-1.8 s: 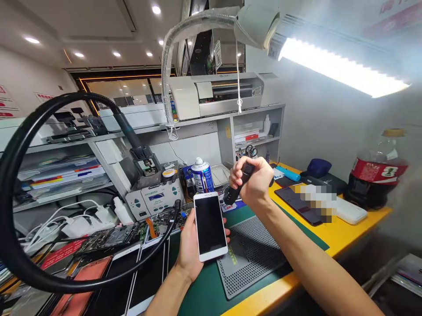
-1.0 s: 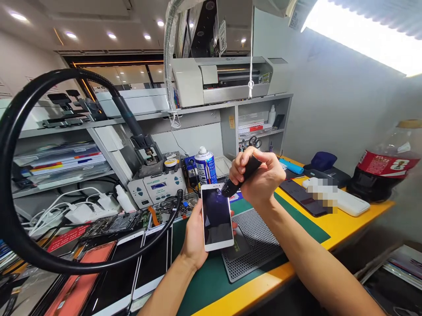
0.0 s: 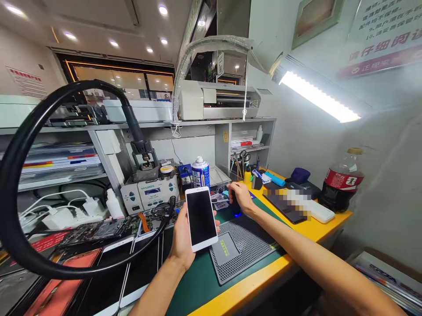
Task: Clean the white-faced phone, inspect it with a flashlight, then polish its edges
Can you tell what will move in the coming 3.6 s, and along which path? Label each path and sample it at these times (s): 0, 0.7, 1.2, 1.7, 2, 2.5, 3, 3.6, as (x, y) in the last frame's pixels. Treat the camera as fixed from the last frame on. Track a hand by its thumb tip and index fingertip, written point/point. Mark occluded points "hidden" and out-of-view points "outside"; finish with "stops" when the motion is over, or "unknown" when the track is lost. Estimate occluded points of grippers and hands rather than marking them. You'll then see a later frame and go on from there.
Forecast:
white-faced smartphone: (201, 219) (197, 217) (197, 215) (198, 216) (203, 220) (206, 223) (209, 224) (211, 221)
black flashlight: (236, 203) (237, 200) (237, 200) (237, 200) (237, 200) (242, 181) (229, 183) (233, 180)
left hand: (191, 203)/(209, 204) (185, 202)/(206, 204) (181, 204)/(210, 208) (181, 203)/(212, 208) (188, 201)/(217, 209) (196, 204)/(215, 208) (198, 207)/(220, 213) (200, 209)/(219, 210)
right hand: (226, 179)/(228, 191) (204, 143)/(207, 146) unknown

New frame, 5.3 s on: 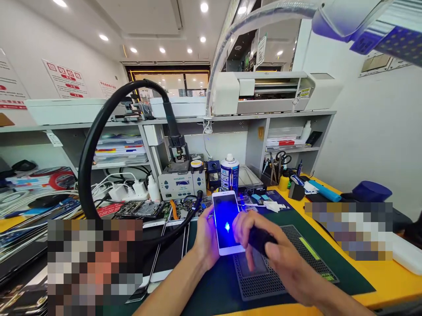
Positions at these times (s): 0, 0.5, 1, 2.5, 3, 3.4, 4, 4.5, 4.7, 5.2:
white-faced smartphone: (228, 223) (231, 223) (232, 224) (231, 222) (224, 212) (222, 212) (226, 216) (232, 222) stops
black flashlight: (258, 239) (266, 217) (266, 215) (248, 280) (254, 286) (255, 294) (276, 221) (273, 208) (276, 215) (273, 208)
left hand: (218, 205)/(231, 211) (219, 205)/(236, 209) (221, 205)/(238, 214) (220, 205)/(237, 212) (212, 199)/(231, 199) (212, 199)/(227, 199) (217, 199)/(230, 200) (222, 205)/(240, 206) stops
right hand: (265, 245)/(248, 250) (277, 215)/(259, 224) (282, 212)/(263, 219) (227, 266)/(229, 267) (236, 265)/(235, 277) (234, 277)/(236, 288) (265, 208)/(261, 218) (268, 199)/(261, 205) (263, 206)/(257, 210) (265, 197)/(261, 203)

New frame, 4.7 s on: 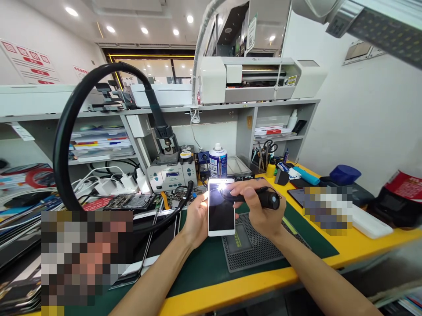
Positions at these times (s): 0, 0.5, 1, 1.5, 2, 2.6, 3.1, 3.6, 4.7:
black flashlight: (256, 197) (253, 191) (263, 179) (262, 181) (267, 214) (255, 231) (261, 233) (262, 219) (274, 224)
left hand: (211, 193)/(227, 191) (211, 192)/(226, 191) (215, 192)/(232, 194) (215, 193)/(231, 194) (216, 193)/(236, 194) (216, 192)/(234, 194) (217, 192)/(234, 194) (219, 196)/(236, 199) (223, 197)/(236, 199)
right hand: (244, 189)/(239, 194) (246, 181)/(243, 188) (264, 166)/(253, 178) (253, 170)/(252, 179) (248, 207)/(248, 214) (240, 225)/(241, 228) (241, 225)/(243, 226) (247, 217)/(247, 218) (256, 219)/(258, 231)

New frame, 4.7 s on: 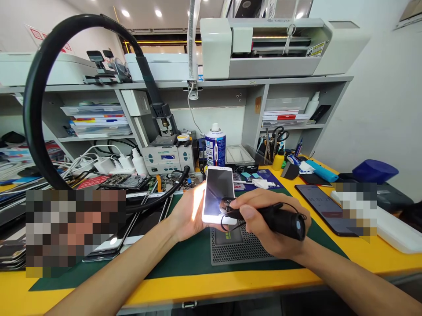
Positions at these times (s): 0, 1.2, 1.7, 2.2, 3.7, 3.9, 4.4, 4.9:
white-faced smartphone: (218, 195) (218, 200) (215, 195) (212, 190) (214, 204) stops
black flashlight: (265, 217) (274, 223) (247, 199) (256, 204) (263, 182) (261, 178) (252, 142) (246, 135)
right hand: (242, 208)/(243, 223) (244, 204)/(247, 224) (223, 180)/(228, 208) (232, 184)/(233, 206) (258, 160)/(247, 176) (256, 159)/(244, 170) (263, 97)/(251, 133) (248, 104)/(242, 112)

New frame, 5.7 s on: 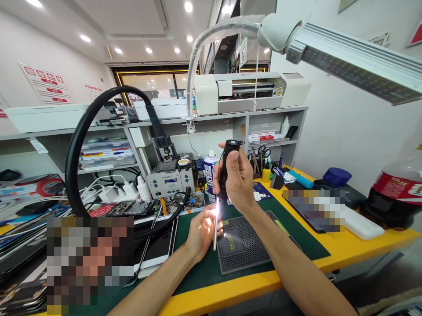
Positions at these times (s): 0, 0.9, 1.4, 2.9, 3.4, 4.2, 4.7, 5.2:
white-faced smartphone: (216, 223) (216, 224) (216, 222) (218, 219) (221, 215) (223, 214) (223, 218) (224, 218)
black flashlight: (228, 169) (225, 171) (230, 179) (240, 166) (239, 170) (242, 171) stops
left hand: (214, 213)/(216, 212) (214, 212)/(217, 211) (215, 212)/(216, 212) (224, 215)/(221, 208) (229, 220)/(221, 200) (234, 227)/(227, 199) (234, 230)/(225, 199) (234, 232)/(226, 202)
right hand: (231, 151)/(219, 150) (222, 160)/(216, 159) (242, 151)/(223, 186) (235, 140)/(233, 167) (247, 137)/(228, 163) (227, 153)/(231, 170) (227, 157)/(230, 174) (228, 155)/(233, 174)

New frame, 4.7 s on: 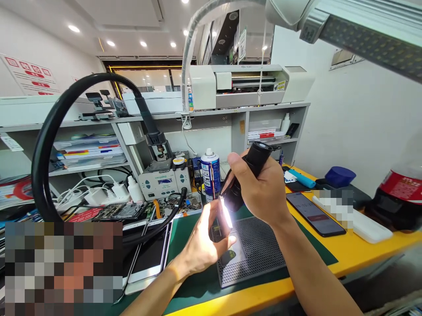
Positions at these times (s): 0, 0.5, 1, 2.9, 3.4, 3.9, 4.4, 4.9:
black flashlight: (246, 177) (248, 176) (249, 177) (239, 176) (251, 191) (243, 210) (239, 219) (249, 213)
right hand: (229, 156)/(233, 176) (230, 154)/(235, 176) (230, 159)/(235, 182) (229, 160)/(232, 175) (245, 172)/(241, 189) (239, 193)/(234, 212) (228, 205)/(227, 218) (243, 192)/(241, 207)

